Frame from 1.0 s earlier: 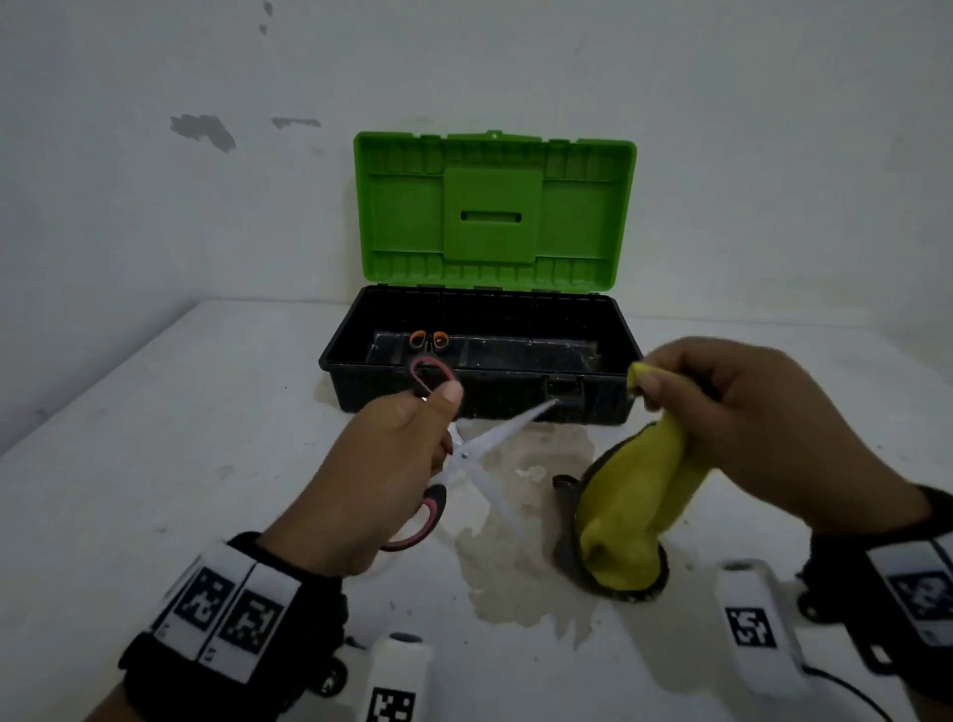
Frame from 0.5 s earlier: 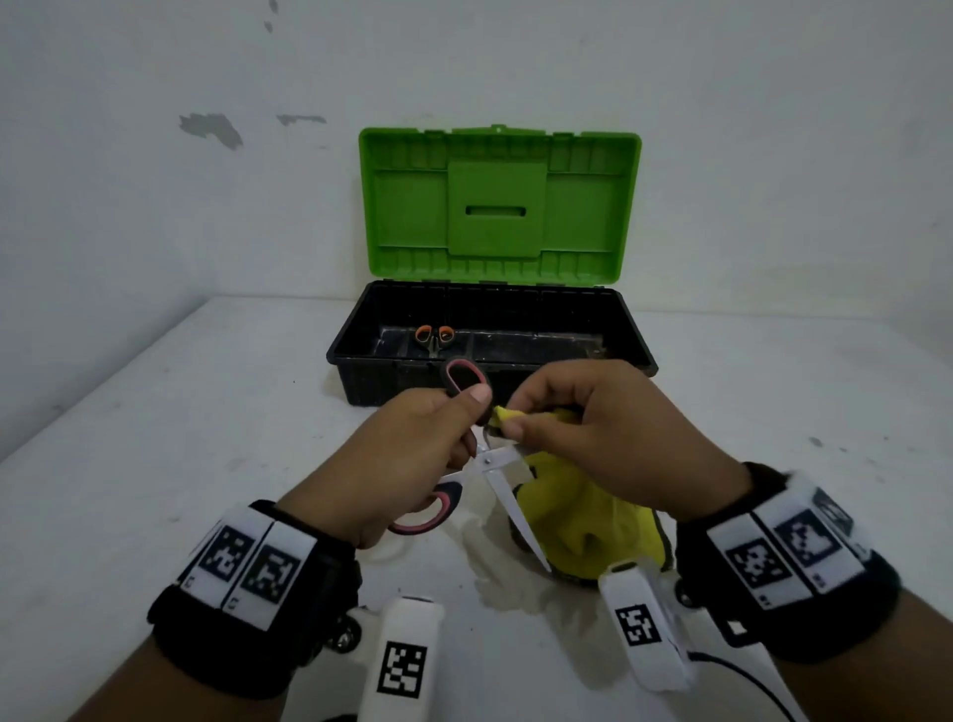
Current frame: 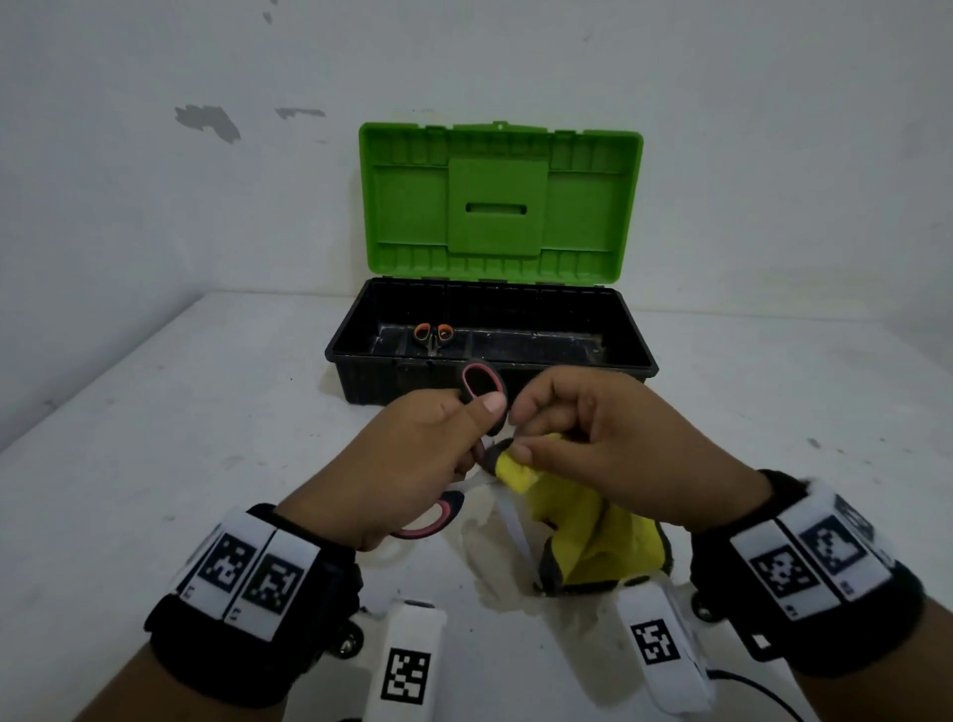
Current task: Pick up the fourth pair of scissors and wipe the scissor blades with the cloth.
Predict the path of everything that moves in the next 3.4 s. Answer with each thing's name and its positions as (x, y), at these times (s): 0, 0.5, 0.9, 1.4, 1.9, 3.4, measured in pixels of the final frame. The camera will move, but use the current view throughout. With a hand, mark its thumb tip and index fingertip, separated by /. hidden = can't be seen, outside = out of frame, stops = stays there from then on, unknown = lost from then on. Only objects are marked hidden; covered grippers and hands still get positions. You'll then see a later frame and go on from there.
red and black handled scissors: (482, 470) (487, 482) (490, 484) (480, 478) (445, 388) (486, 375)
yellow and grey cloth: (593, 533) (586, 539) (601, 538) (654, 523) (671, 541) (661, 510)
left hand: (496, 391)/(476, 456) (501, 404)/(477, 471) (507, 409)/(490, 471) (491, 393)/(476, 464) (410, 340)/(426, 365) (437, 397)/(448, 412)
right hand: (514, 450)/(514, 426) (508, 480)/(507, 494) (530, 476)/(531, 491) (632, 461)/(631, 480) (628, 469)/(618, 449) (522, 371)/(508, 390)

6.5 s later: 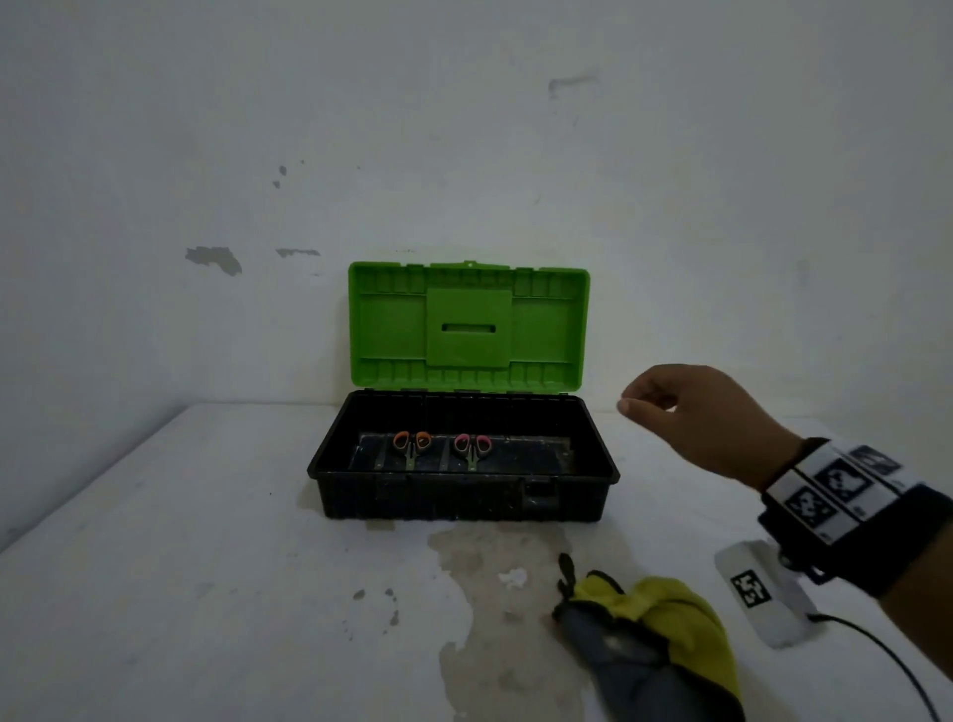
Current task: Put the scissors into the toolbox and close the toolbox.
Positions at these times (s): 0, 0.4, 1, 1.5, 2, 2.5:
toolbox with green lid: (469, 327) (469, 327) (468, 322) (467, 327) (468, 407) (468, 421)

